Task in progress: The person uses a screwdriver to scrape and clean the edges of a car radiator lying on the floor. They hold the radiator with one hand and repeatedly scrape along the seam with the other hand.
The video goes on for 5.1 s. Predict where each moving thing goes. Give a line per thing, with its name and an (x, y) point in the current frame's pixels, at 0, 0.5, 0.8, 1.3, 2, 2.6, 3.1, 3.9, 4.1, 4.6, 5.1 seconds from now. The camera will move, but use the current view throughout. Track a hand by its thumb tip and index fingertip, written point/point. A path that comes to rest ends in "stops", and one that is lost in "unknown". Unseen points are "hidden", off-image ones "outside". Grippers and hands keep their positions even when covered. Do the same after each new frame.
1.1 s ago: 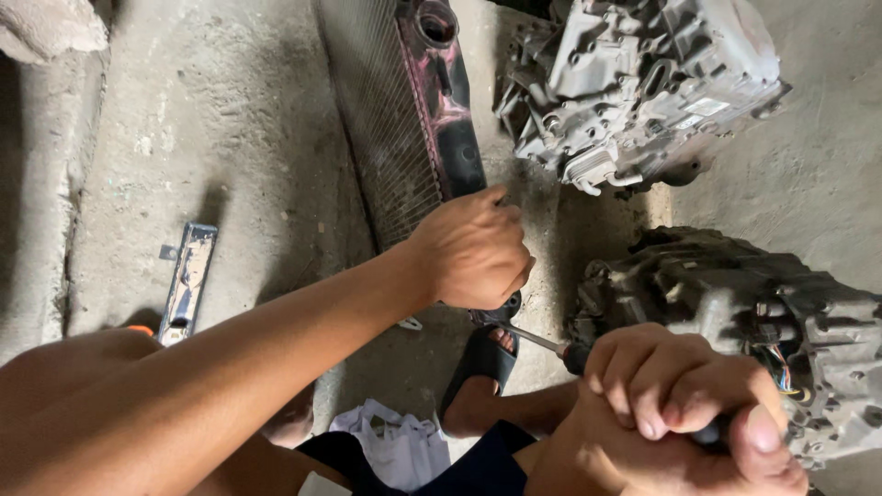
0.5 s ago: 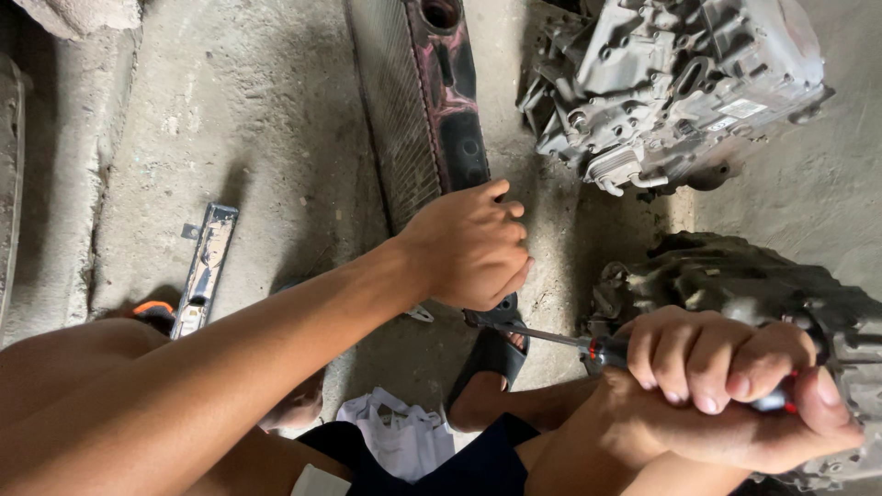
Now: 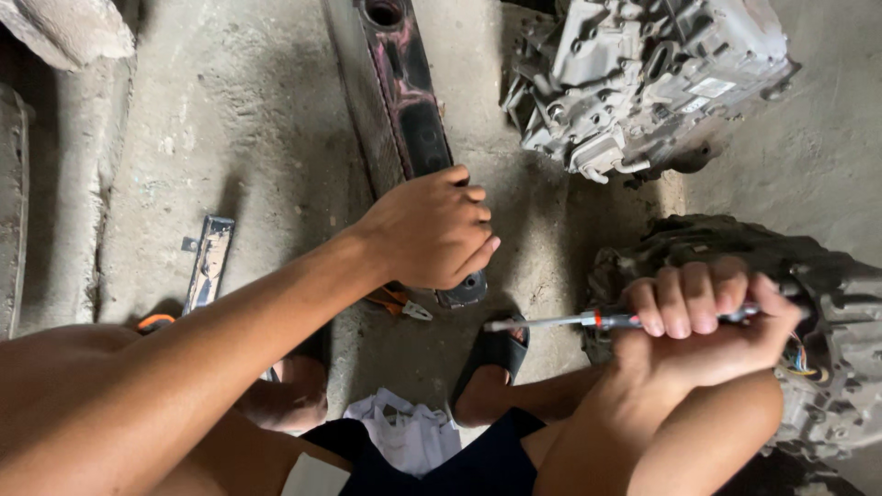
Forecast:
black and red handled screwdriver: (623, 320) (651, 350) (709, 354) (646, 335) (672, 370) (651, 378) (630, 381) (499, 348) (499, 353) (637, 369) (611, 338)
car radiator with black and pink tank: (411, 138) (426, 132) (433, 124) (436, 122) (437, 128) (432, 130) (435, 137) (443, 136) (443, 135) stops
left hand: (494, 244)/(445, 254) (512, 241)/(463, 248) (521, 238)/(476, 244) (521, 238)/(477, 243) (522, 238)/(478, 241) (524, 236)/(472, 245) (526, 237)/(471, 245) (528, 238)/(495, 232) (528, 240)/(495, 235) (528, 238)/(491, 236) (527, 238)/(487, 238)
right hand: (760, 284)/(719, 322) (815, 349)/(751, 375) outside/(820, 390) (747, 321)/(715, 328) (805, 373)/(760, 378) (710, 392)/(735, 388) (668, 393)/(706, 393) (507, 299)/(513, 304) (508, 312)/(512, 312) (777, 397)/(724, 436) (750, 365)/(697, 406)

